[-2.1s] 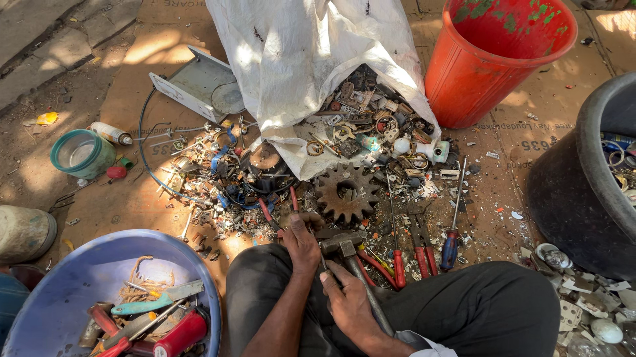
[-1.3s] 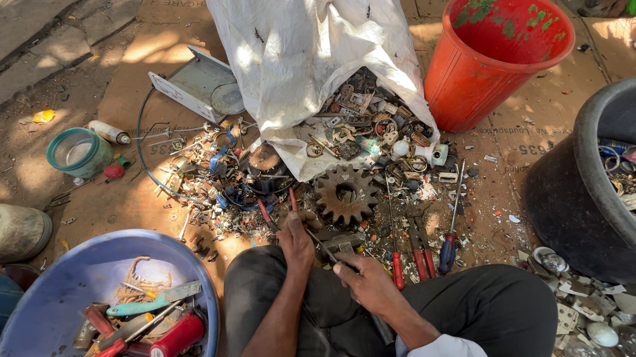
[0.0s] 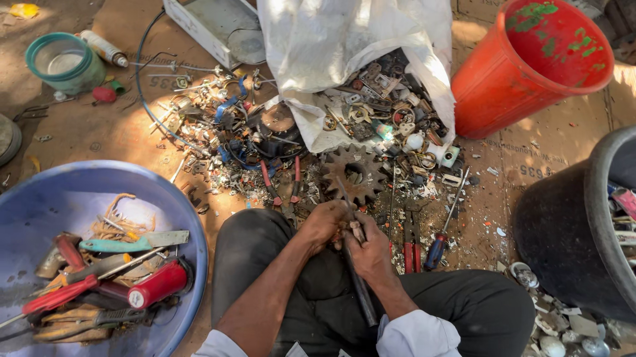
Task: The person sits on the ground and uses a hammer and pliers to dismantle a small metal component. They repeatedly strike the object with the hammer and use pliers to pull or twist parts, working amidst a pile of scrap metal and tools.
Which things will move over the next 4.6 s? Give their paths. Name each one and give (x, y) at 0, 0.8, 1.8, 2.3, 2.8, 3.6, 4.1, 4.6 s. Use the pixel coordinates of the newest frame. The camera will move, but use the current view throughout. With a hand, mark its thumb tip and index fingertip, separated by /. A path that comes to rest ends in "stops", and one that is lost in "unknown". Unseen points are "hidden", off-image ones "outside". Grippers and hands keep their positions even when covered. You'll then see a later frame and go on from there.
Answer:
small metal component with copper winding: (340, 228) (328, 219) (317, 206) (315, 202) (317, 200) (309, 195) (311, 198) (319, 198)
slim bare metal pliers: (350, 210) (379, 230) (337, 236) (326, 249) (336, 236) (326, 227) (328, 231) (325, 235)
left hand: (348, 203)/(355, 211) (313, 181)/(339, 199) (297, 180)/(328, 194) (295, 182)/(321, 190) (312, 184)/(323, 190) (296, 179)/(308, 170) (302, 186)/(316, 191) (307, 181)/(324, 195)
right hand: (347, 232)/(356, 212) (361, 226)/(364, 218) (339, 253)/(343, 240) (319, 250)/(326, 239) (341, 250)/(334, 243) (328, 245)/(328, 233) (330, 250)/(336, 236) (327, 247)/(318, 243)

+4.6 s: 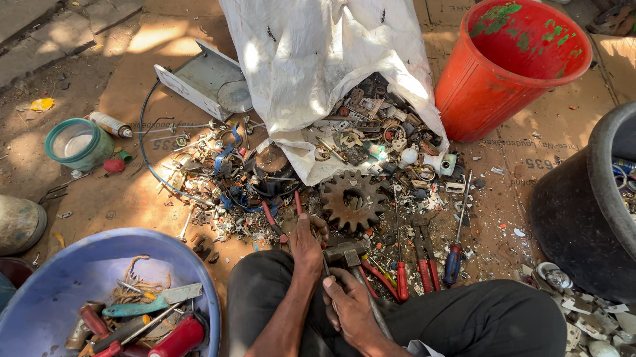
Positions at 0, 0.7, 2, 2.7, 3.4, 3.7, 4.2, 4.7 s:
small metal component with copper winding: (316, 231) (309, 234) (324, 245) (321, 241) (307, 243) (324, 241) (343, 247) (344, 251)
slim bare metal pliers: (327, 268) (324, 264) (352, 267) (343, 267) (356, 252) hidden hidden hidden
left hand: (301, 216)/(321, 227) (290, 217)/(315, 226) (320, 219)/(337, 235) (314, 219)/(333, 231) (307, 221)/(312, 205) (320, 216)/(335, 217) (327, 220)/(353, 217) (339, 224)/(347, 218)
right hand: (329, 280)/(321, 276) (330, 285)/(324, 284) (360, 286)/(357, 263) (348, 290)/(347, 277) (363, 261)/(366, 247) (354, 269)/(353, 255) (344, 262)/(347, 244) (349, 247)/(353, 244)

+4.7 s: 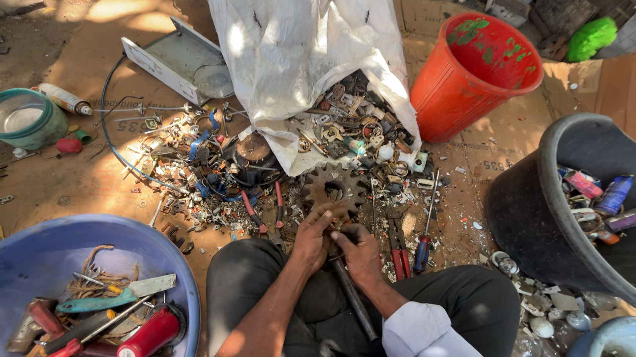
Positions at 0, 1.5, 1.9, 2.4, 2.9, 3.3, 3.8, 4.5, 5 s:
small metal component with copper winding: (330, 238) (262, 213) (220, 218) (252, 214) (248, 211) (277, 223) (278, 224) (292, 216) (298, 219)
pliers with red and black handles: (267, 214) (267, 214) (267, 214) (250, 197) (339, 223) (325, 260) (313, 258) (320, 259) (327, 260)
left hand: (326, 212)/(334, 207) (251, 201)/(267, 202) (204, 210)/(219, 205) (240, 199)/(255, 201) (222, 202)/(250, 201) (252, 208)/(289, 198) (246, 212)/(279, 209) (284, 202)/(296, 207) (302, 206)/(300, 216)
right hand: (335, 235)/(337, 232) (356, 258)/(357, 262) (340, 246)/(341, 239) (279, 220)/(270, 209) (359, 231)/(358, 226) (332, 296)/(327, 271) (326, 287)/(330, 271) (329, 291)/(331, 271) (340, 292)/(342, 275)

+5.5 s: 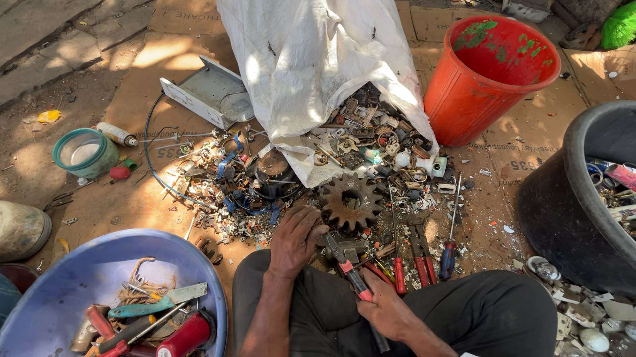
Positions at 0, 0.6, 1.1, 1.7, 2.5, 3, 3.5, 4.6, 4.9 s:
small metal component with copper winding: (311, 230) (310, 233) (306, 230) (301, 234) (305, 239) (299, 241) (301, 243) (299, 229) (301, 232)
pliers with red and black handles: (348, 268) (345, 265) (324, 273) (316, 281) (313, 287) (298, 306) (304, 299) (318, 274) (318, 278)
left hand: (326, 228)/(317, 210) (302, 212)/(314, 222) (297, 211)/(310, 218) (286, 209)/(299, 222) (296, 215)/(307, 206) (302, 234)/(316, 212) (303, 235)/(314, 222) (292, 211)/(299, 207) (297, 217)/(303, 211)
right hand: (360, 305)/(353, 284) (355, 295)/(355, 273) (350, 290)/(349, 268) (345, 292)/(344, 266) (354, 319)/(343, 300) (353, 330)/(326, 310) (361, 320)/(340, 305) (350, 303)/(342, 270) (349, 304)/(342, 271)

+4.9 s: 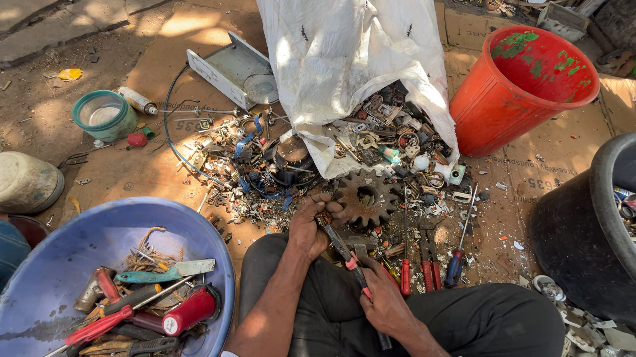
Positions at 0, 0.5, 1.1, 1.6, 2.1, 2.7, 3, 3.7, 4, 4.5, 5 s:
small metal component with copper winding: (323, 218) (323, 221) (322, 221) (323, 221) (325, 227) (324, 227) (326, 228) (330, 216) (327, 220) (299, 209) (317, 219)
pliers with red and black handles: (353, 263) (347, 266) (350, 264) (353, 266) (355, 267) (354, 265) (357, 267) (360, 273) (360, 274) (378, 274) (352, 264)
left hand: (320, 203)/(328, 198) (322, 207)/(325, 204) (303, 194)/(329, 209) (308, 195)/(325, 217) (313, 195)/(328, 219) (307, 194)/(325, 218) (313, 195)/(328, 219) (326, 198)/(328, 229) (317, 195)/(328, 226) (271, 185)/(295, 202) (295, 186)/(315, 210)
right hand: (363, 295)/(358, 262) (357, 302)/(347, 292) (359, 297)/(352, 272) (364, 297)/(359, 268) (371, 302)/(356, 283) (369, 298)/(358, 276) (372, 296)/(361, 272) (372, 303)/(369, 278) (372, 308)/(370, 297) (385, 305)/(379, 289) (364, 293)/(358, 268)

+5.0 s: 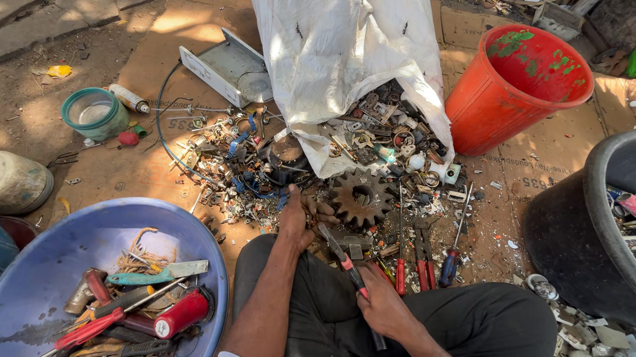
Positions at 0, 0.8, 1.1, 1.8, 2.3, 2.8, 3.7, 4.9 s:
pliers with red and black handles: (348, 265) (345, 262) (346, 263) (354, 270) (350, 273) (355, 278) (338, 257) (343, 266)
left hand: (291, 186)/(310, 210) (303, 188)/(317, 212) (302, 189)/(318, 215) (315, 195)/(323, 226) (314, 197)/(321, 227) (303, 189)/(303, 209) (294, 184)/(313, 209) (310, 189)/(316, 219)
right hand: (359, 294)/(354, 269) (357, 293)/(353, 271) (356, 296)/(355, 278) (367, 308)/(358, 296) (366, 314)/(357, 303) (371, 318)/(365, 305) (349, 292)/(343, 268) (359, 307)/(352, 286)

